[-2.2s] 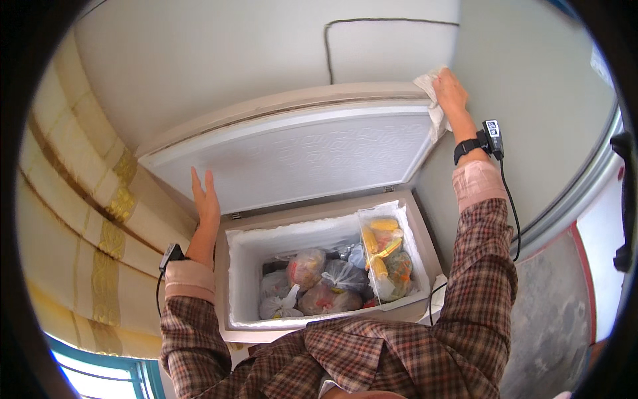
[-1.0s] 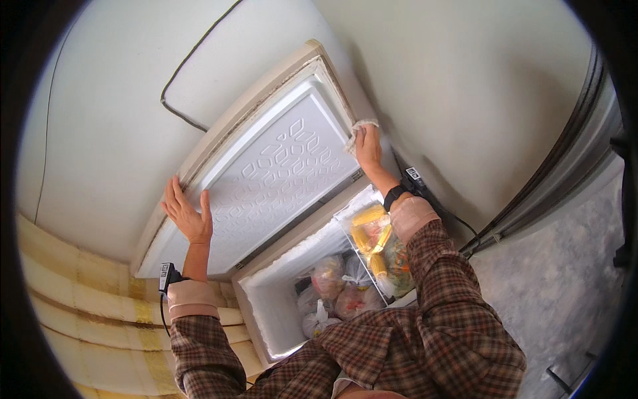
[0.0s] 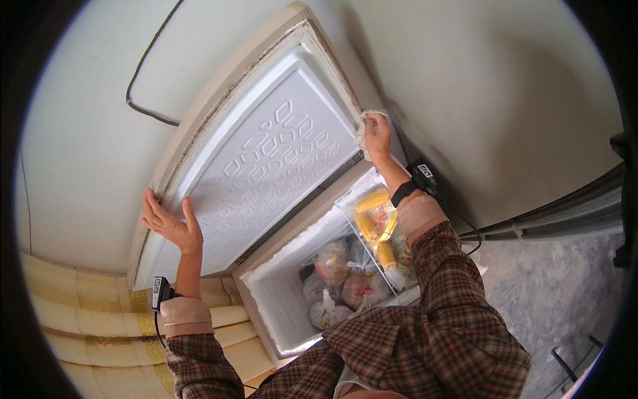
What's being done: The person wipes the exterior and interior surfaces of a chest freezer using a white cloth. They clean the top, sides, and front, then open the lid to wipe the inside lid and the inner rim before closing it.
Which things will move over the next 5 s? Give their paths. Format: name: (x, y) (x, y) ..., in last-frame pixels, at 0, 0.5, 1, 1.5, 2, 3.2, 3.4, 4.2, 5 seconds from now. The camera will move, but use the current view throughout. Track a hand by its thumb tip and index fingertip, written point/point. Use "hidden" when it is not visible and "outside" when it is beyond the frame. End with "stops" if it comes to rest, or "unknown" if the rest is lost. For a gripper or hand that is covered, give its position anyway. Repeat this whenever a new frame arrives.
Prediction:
white cleaning cloth: (367, 130) (381, 149) (377, 139) (348, 43) (347, 28) (357, 66) (347, 44) (342, 45) (366, 103)
right hand: (366, 117)/(367, 113) (388, 118)/(378, 121) (375, 130)/(371, 124) (317, 62)/(320, 39) (317, 33)/(318, 23) (328, 75)/(333, 62) (313, 56)/(318, 44) (304, 56)/(310, 46) (349, 102)/(349, 93)

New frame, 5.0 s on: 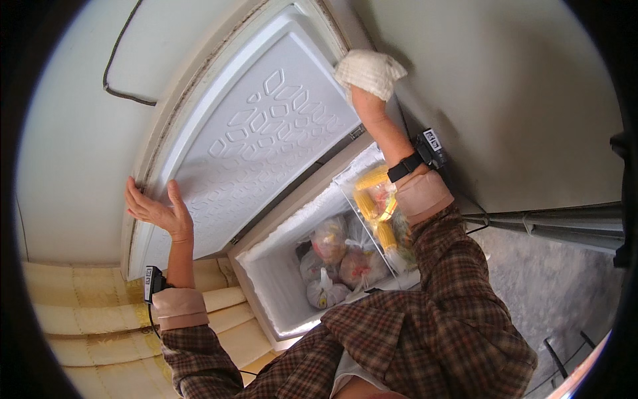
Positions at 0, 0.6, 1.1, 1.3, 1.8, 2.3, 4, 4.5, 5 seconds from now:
white cleaning cloth: (369, 72) (382, 110) (376, 78) (383, 107) (382, 120) (380, 118) (352, 143) (315, 176) (303, 186)
chest freezer lid: (244, 135) (243, 133) (247, 133) (245, 138) (243, 139) (244, 138) (235, 169) (219, 198) (219, 198)
left hand: (173, 178)/(129, 178) (172, 179)/(128, 180) (170, 179)/(127, 180) (169, 180)/(127, 181) (169, 181)/(125, 184) (169, 180)/(125, 184) (195, 212)/(143, 200) (237, 286)/(197, 272) (272, 340)/(261, 333)
right hand: (349, 71)/(350, 61) (370, 108)/(368, 105) (355, 78)/(357, 69) (368, 103)/(370, 97) (369, 115)/(372, 114) (376, 112)/(376, 115) (351, 134)/(350, 132) (312, 166)/(310, 166) (300, 183)/(305, 178)

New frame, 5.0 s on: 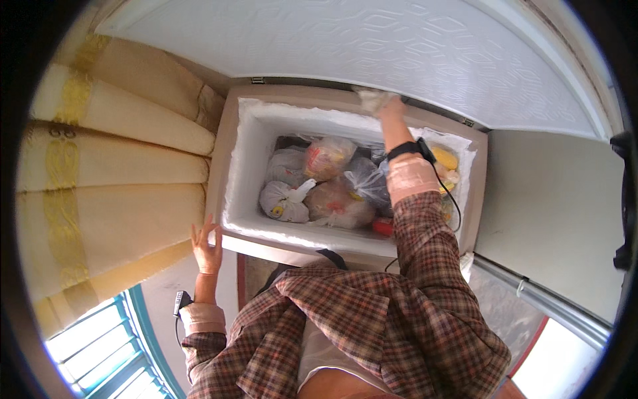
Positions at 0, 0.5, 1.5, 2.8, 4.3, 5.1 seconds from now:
white cleaning cloth: (373, 99) (405, 104) (341, 89) (283, 88) (225, 69) (182, 24)
left hand: (217, 229)/(209, 214) (225, 261)/(216, 254) (215, 259)/(215, 258) (214, 264)/(221, 269) (206, 256)/(212, 260) (208, 256)/(205, 252)
right hand: (377, 95)/(379, 95) (412, 90)/(403, 89) (355, 74)/(345, 74) (294, 78)/(291, 75) (232, 53)/(225, 50) (188, 9)/(179, 7)

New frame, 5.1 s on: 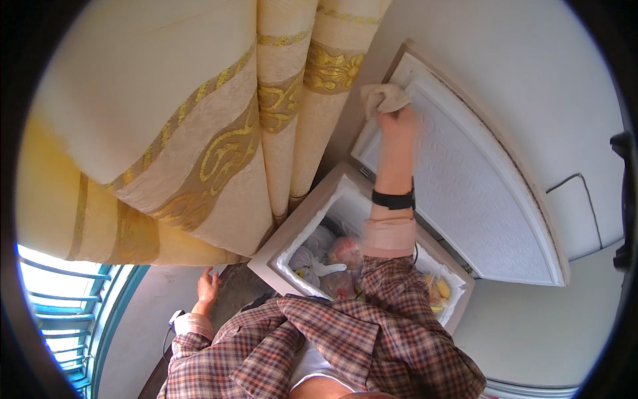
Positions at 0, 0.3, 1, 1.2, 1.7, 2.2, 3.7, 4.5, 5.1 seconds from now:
white cleaning cloth: (383, 98) (355, 136) (378, 128) (353, 167) (399, 135) (397, 66) (360, 173) (339, 166) (407, 222)
left hand: (217, 273)/(212, 267) (214, 273)/(209, 266) (239, 268)/(238, 271) (249, 268)/(248, 271) (264, 264)/(265, 263) (261, 265)/(261, 264) (256, 273)/(257, 272) (252, 280)/(254, 281) (272, 276)/(268, 282)
right hand: (398, 94)/(392, 84) (368, 129)/(363, 121) (403, 117)/(387, 106) (377, 156)/(368, 149) (422, 133)/(417, 121) (408, 94)/(399, 80) (364, 182)/(363, 181) (342, 173)/(342, 164) (408, 228)/(406, 218)

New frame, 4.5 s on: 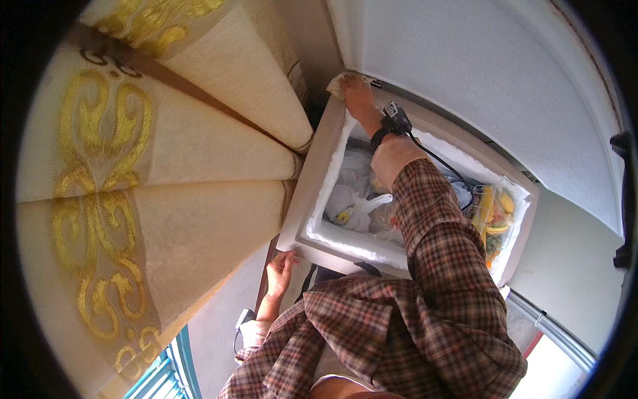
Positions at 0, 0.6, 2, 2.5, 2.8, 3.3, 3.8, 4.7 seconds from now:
white cleaning cloth: (340, 86) (448, 127) (530, 190) (534, 196) (530, 187) (530, 185) (529, 182) (533, 190)
left hand: (291, 256)/(294, 254) (308, 246)/(308, 251) (325, 247)/(307, 260) (328, 249)/(311, 264) stops
right hand: (347, 93)/(343, 82) (452, 135)/(445, 124) (518, 198)/(522, 187) (520, 207)/(524, 195) (526, 195)/(529, 182) (526, 195)/(529, 182) (527, 189)/(529, 177) (524, 201)/(527, 190)

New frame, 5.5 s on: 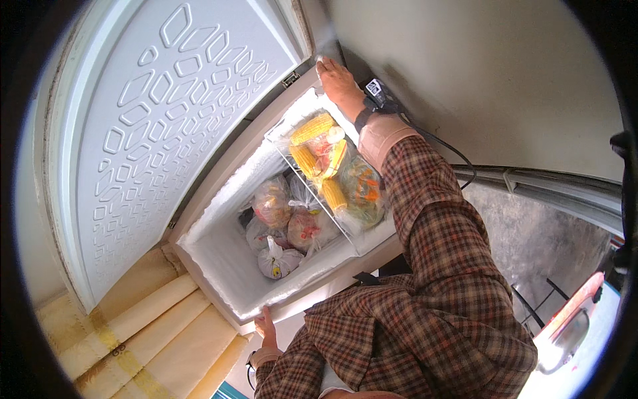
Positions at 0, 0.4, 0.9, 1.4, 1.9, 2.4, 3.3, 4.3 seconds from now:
white cleaning cloth: (321, 62) (325, 61) (256, 125) (273, 111) (293, 96) (302, 78) (209, 168) (250, 111)
left hand: (266, 306)/(265, 320) (269, 306)/(267, 319) (271, 307)/(271, 321) (272, 307)/(273, 320) (272, 307)/(274, 319) (269, 309)/(275, 319) (262, 309)/(245, 305) (254, 311)/(238, 308)
right hand: (325, 75)/(321, 63) (326, 78)/(323, 72) (247, 151)/(248, 147) (265, 130)/(263, 126) (279, 117)/(280, 116) (304, 91)/(298, 87) (211, 184)/(212, 180) (253, 115)/(247, 111)

